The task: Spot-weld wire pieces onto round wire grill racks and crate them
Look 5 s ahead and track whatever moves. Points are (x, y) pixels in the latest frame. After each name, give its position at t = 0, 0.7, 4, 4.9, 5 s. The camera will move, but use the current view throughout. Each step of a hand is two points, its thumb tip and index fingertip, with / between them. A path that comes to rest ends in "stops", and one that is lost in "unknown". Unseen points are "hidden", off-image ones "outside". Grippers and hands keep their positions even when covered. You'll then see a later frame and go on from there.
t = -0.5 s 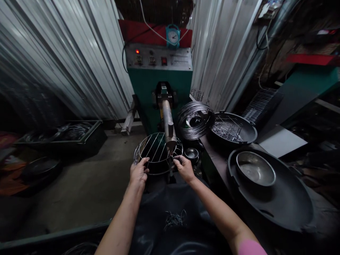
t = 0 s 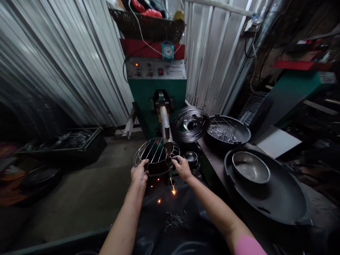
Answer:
round wire grill rack: (157, 157) (155, 157) (154, 164) (153, 161) (152, 161)
left hand: (148, 160)/(143, 163) (122, 200)/(125, 201) (139, 171)/(133, 170) (138, 165)/(130, 164) (137, 164)/(129, 161)
right hand: (172, 160)/(171, 160) (232, 192)/(230, 188) (196, 201)/(197, 202) (168, 168)/(167, 168) (168, 169)/(166, 169)

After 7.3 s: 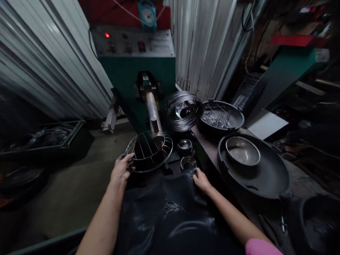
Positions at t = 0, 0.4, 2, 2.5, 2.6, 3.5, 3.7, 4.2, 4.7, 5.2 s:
right hand: (194, 177)/(193, 175) (185, 164)/(184, 163) (176, 155)/(174, 154) (194, 173)/(191, 172) (195, 173)/(193, 171) (173, 154)/(172, 152) (175, 151)/(176, 151) (163, 160)/(161, 160) (165, 158)/(164, 158) (166, 156)/(165, 155)

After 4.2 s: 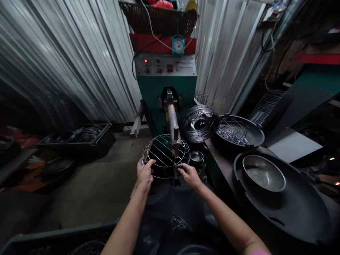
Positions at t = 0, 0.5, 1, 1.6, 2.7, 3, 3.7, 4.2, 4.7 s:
right hand: (177, 169)/(175, 169) (179, 167)/(177, 167) (180, 165)/(178, 165) (179, 163)/(178, 163) (198, 181)/(197, 182) (179, 166)/(175, 165) (178, 170)/(175, 169) stops

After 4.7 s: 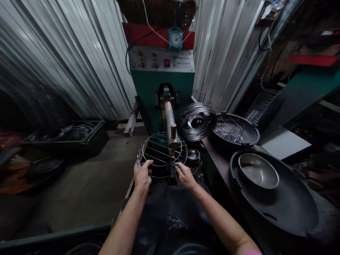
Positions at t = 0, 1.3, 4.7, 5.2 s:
right hand: (175, 166)/(172, 167) (191, 210)/(187, 208) (196, 184)/(195, 183) (172, 170)/(171, 170)

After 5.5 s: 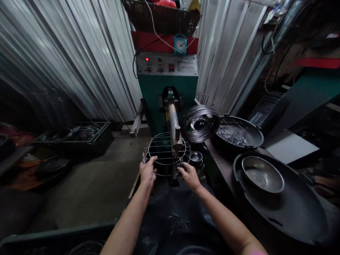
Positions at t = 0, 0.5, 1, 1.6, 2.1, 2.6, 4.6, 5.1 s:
left hand: (157, 156)/(151, 159) (158, 155)/(151, 159) (158, 154)/(153, 159) (157, 156)/(153, 161) (153, 154)/(148, 157) (151, 159)/(144, 162) unknown
right hand: (177, 167)/(177, 168) (179, 165)/(178, 165) (178, 163)/(178, 164) (201, 188)/(198, 186) (202, 196)/(201, 196) (201, 203)/(200, 201) unknown

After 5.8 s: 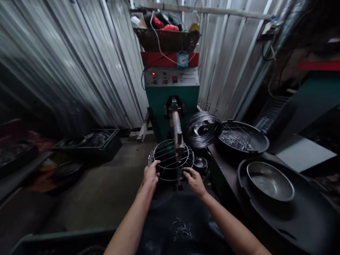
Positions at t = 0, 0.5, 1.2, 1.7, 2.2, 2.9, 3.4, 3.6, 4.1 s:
right hand: (184, 171)/(183, 171) (182, 171)/(180, 170) (182, 168)/(181, 168) (195, 172)/(193, 169) (207, 196)/(206, 201) (209, 202)/(205, 198) (190, 183)/(190, 184) (182, 174)/(181, 174) (181, 171)/(180, 172)

